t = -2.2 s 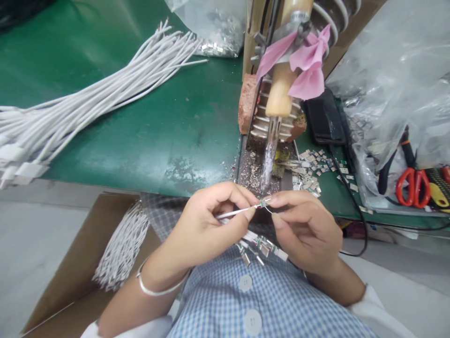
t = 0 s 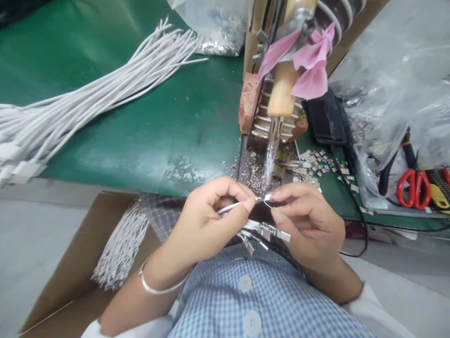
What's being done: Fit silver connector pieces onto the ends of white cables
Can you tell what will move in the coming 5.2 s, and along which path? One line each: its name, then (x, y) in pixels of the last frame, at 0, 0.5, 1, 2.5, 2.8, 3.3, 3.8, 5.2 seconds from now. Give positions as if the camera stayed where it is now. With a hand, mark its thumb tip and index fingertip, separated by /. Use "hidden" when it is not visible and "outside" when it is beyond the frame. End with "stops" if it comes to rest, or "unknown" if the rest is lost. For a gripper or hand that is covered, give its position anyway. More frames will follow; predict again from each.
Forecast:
bunch of white cables with silver connectors: (245, 223) (245, 226) (246, 236) (247, 235) (244, 237) (243, 247) (239, 248) (243, 229)
thin solder wire: (269, 207) (266, 211) (271, 218) (271, 217) (276, 218) (282, 220) (288, 223) hidden
left hand: (251, 202)/(250, 211) (249, 205)/(249, 214) (253, 214)/(254, 224) (254, 214)/(254, 222) (254, 219)/(255, 233) (256, 236)/(262, 242) (254, 232)/(254, 244) (248, 212)/(253, 226)
right hand: (273, 212)/(276, 219) (273, 218)/(275, 224) (279, 224)/(283, 233) (278, 225)/(281, 231) (283, 225)/(286, 230) (269, 224)/(275, 231) (293, 228)/(300, 235) (273, 212)/(270, 220)

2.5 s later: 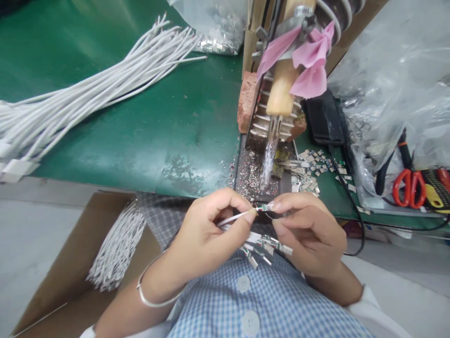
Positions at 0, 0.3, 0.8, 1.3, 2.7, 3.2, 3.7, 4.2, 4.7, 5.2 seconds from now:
bunch of white cables with silver connectors: (245, 235) (242, 237) (241, 247) (237, 247) (241, 228) (240, 229) (238, 235) (241, 247) (247, 233) (243, 231)
thin solder wire: (269, 217) (275, 217) (280, 220) (286, 223) hidden hidden hidden (273, 226) hidden hidden
left hand: (252, 213)/(252, 222) (252, 218)/(253, 233) (254, 236)/(261, 242) (252, 232)/(252, 244) (246, 212)/(251, 225) (246, 209)/(250, 225) (246, 219)/(249, 235) (250, 231)/(251, 250) (250, 218)/(253, 232) (249, 213)/(251, 225)
right hand: (276, 225)/(279, 231) (281, 225)/(284, 230) (267, 223)/(273, 230) (291, 227)/(298, 235) (271, 212)/(268, 220) (270, 214)/(267, 221) (270, 222)/(267, 234) (279, 232)/(285, 244) (273, 216)/(271, 228) (270, 211)/(267, 220)

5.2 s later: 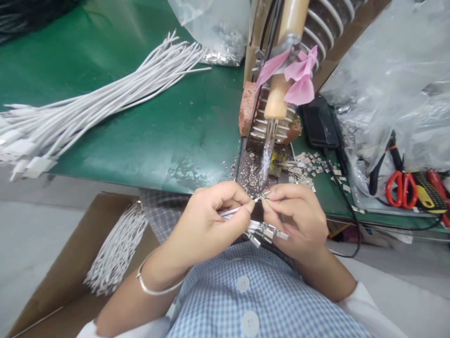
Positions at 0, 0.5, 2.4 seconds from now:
bunch of white cables with silver connectors: (243, 223) (241, 228) (49, 275)
left hand: (248, 207)/(250, 218) (245, 213)/(249, 227) (25, 243)/(3, 235)
right hand: (268, 205)/(265, 212) (269, 215)/(266, 225) (266, 249)/(269, 254)

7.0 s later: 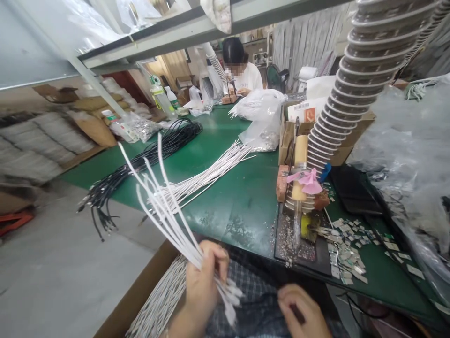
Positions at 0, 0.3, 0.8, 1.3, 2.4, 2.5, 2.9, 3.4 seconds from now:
bunch of white cables with bare ends: (187, 242) (209, 256) (193, 272) hidden (281, 282) (282, 284) (277, 280) (281, 286)
left hand: (211, 247)/(222, 257) (229, 269)/(241, 286) (172, 206)/(178, 217) unknown
right hand: (277, 307)/(279, 317) (244, 332)/(246, 296) outside (249, 331)/outside (307, 307)/(300, 276) (305, 309)/(298, 277) (304, 288)/(306, 296) (305, 288)/(308, 299)

